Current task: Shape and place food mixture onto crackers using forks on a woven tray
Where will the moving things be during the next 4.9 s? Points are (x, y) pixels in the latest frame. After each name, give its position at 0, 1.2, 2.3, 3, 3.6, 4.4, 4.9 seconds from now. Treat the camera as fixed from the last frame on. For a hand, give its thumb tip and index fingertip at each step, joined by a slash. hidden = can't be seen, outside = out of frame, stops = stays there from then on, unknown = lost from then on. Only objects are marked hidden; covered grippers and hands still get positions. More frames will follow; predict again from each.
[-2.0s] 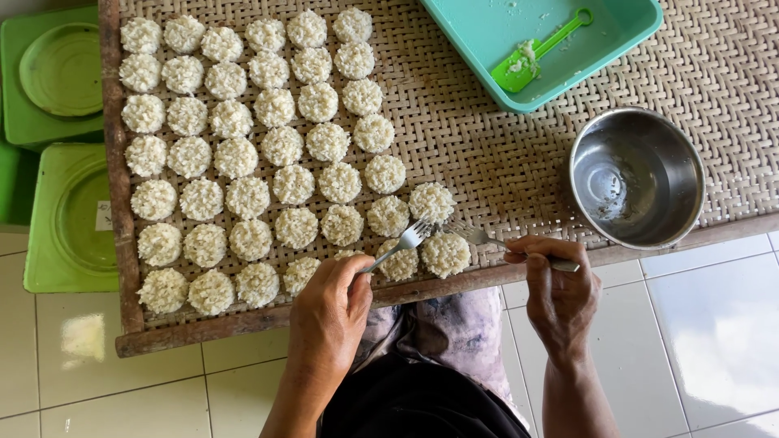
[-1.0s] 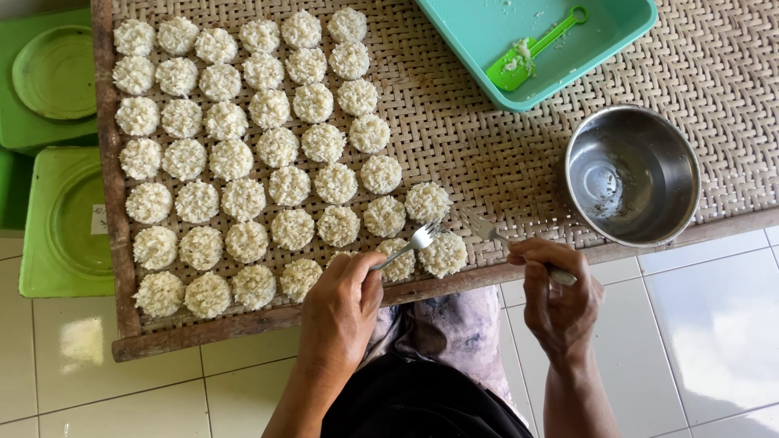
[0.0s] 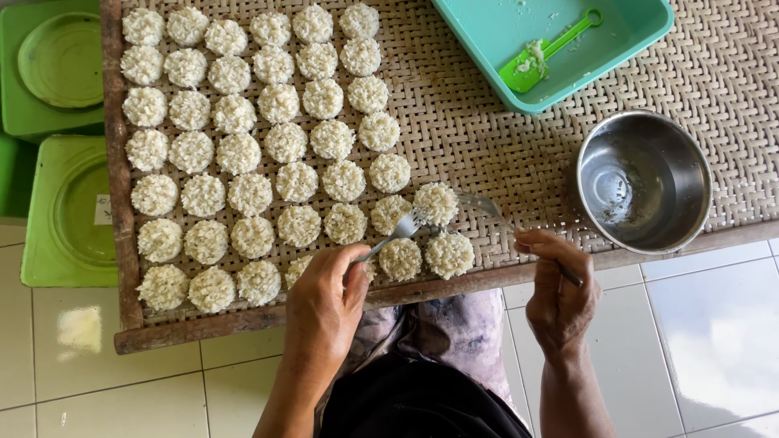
metal fork: (385, 242) (392, 266) (386, 266) (381, 268) (373, 268) (367, 261) (363, 265)
metal fork: (516, 230) (509, 259) (509, 257) (500, 256) (497, 258) (486, 263) (469, 265)
left hand: (364, 272)/(361, 251) (367, 293)/(369, 273) (364, 294)/(365, 273) (360, 297)/(361, 275) (352, 298)/(353, 276) (347, 294)/(345, 272) (345, 296)/(344, 274)
right hand: (542, 251)/(540, 245) (544, 280)/(538, 276) (536, 278)/(530, 276) (535, 280)/(528, 277) (527, 278)/(521, 277) (503, 281)/(507, 266) (474, 272)/(479, 259)

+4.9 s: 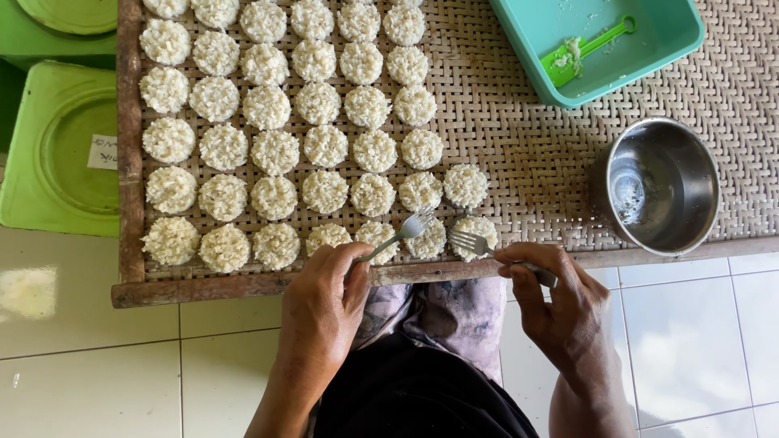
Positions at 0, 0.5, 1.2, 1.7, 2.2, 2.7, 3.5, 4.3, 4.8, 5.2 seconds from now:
metal fork: (387, 243) (386, 246) (397, 252) (412, 262) (417, 262) (424, 267) (441, 272) (446, 266) (444, 262) (443, 254)
metal fork: (502, 255) (502, 267) (514, 279) (530, 284) (534, 284) (540, 282) (560, 281) (557, 273) (557, 274) (536, 267)
left hand: (364, 273)/(367, 250) (364, 275)/(366, 253) (372, 278)/(376, 258) (387, 286)/(392, 266) (390, 287)/(394, 268) (397, 290)/(403, 272) (410, 291)/(416, 276) (417, 283)/(423, 270) (418, 279)/(423, 263) (416, 275)/(423, 257)
right hand: (508, 264)/(512, 251) (509, 286)/(514, 269) (532, 299)/(531, 290) (556, 306)/(549, 300) (551, 313)/(551, 311) (566, 306)/(560, 304) (582, 296)/(580, 285) (574, 294)/(574, 282) (574, 301)/(575, 294) (551, 297)/(550, 291)

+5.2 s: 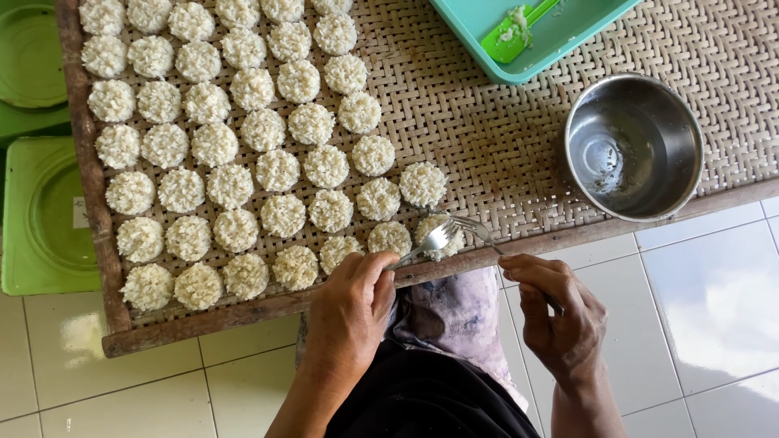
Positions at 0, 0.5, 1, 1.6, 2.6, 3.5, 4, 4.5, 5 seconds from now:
metal fork: (411, 254) (405, 252) (399, 264) (410, 271) (416, 272) (418, 264) (402, 273) (407, 276) (392, 263)
metal fork: (502, 253) (517, 252) (515, 262) (532, 265) (521, 272) (518, 270) (540, 271) (516, 272) (505, 257)
left hand: (388, 280)/(391, 261) (380, 280)/(383, 260) (374, 293)/(377, 271) (385, 296)/(390, 278) (391, 296)/(394, 279) (393, 288)/(395, 271) (377, 298)/(379, 282) (380, 302)/(383, 285) (364, 293)/(367, 273)
right hand: (520, 282)/(519, 275) (536, 279)/(535, 272) (541, 289)/(536, 285) (561, 286)/(556, 277) (546, 297)/(543, 293) (540, 298)/(538, 291) (576, 296)/(568, 287) (547, 297)/(542, 291) (531, 278)/(528, 276)

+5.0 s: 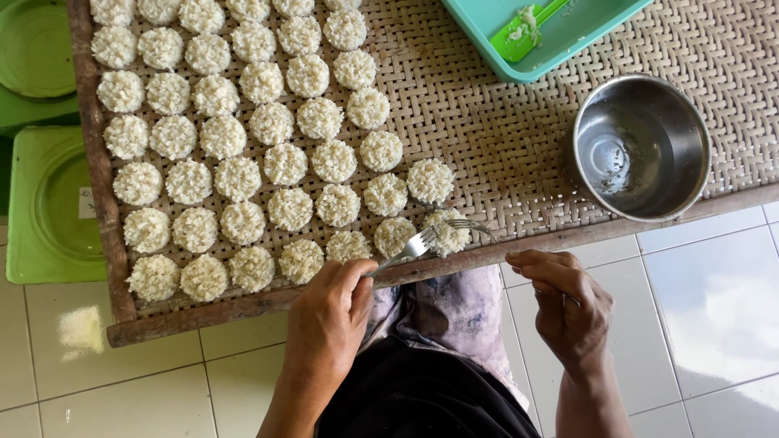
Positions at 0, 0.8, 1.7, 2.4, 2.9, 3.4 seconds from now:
metal fork: (394, 258) (398, 273) (389, 226) (393, 215) (463, 197) (465, 96)
metal fork: (508, 252) (506, 267) (499, 218) (472, 207) (499, 159) (482, 53)
left hand: (367, 287)/(370, 267) (372, 302)/(372, 284) (367, 258)/(367, 236) (367, 250)/(367, 227) (448, 204)/(473, 193) (477, 69)/(484, 103)
right hand: (534, 272)/(530, 271) (537, 291)/(529, 292) (528, 240)/(518, 237) (485, 254)/(485, 246) (497, 268)/(481, 241) (653, 9)/outside

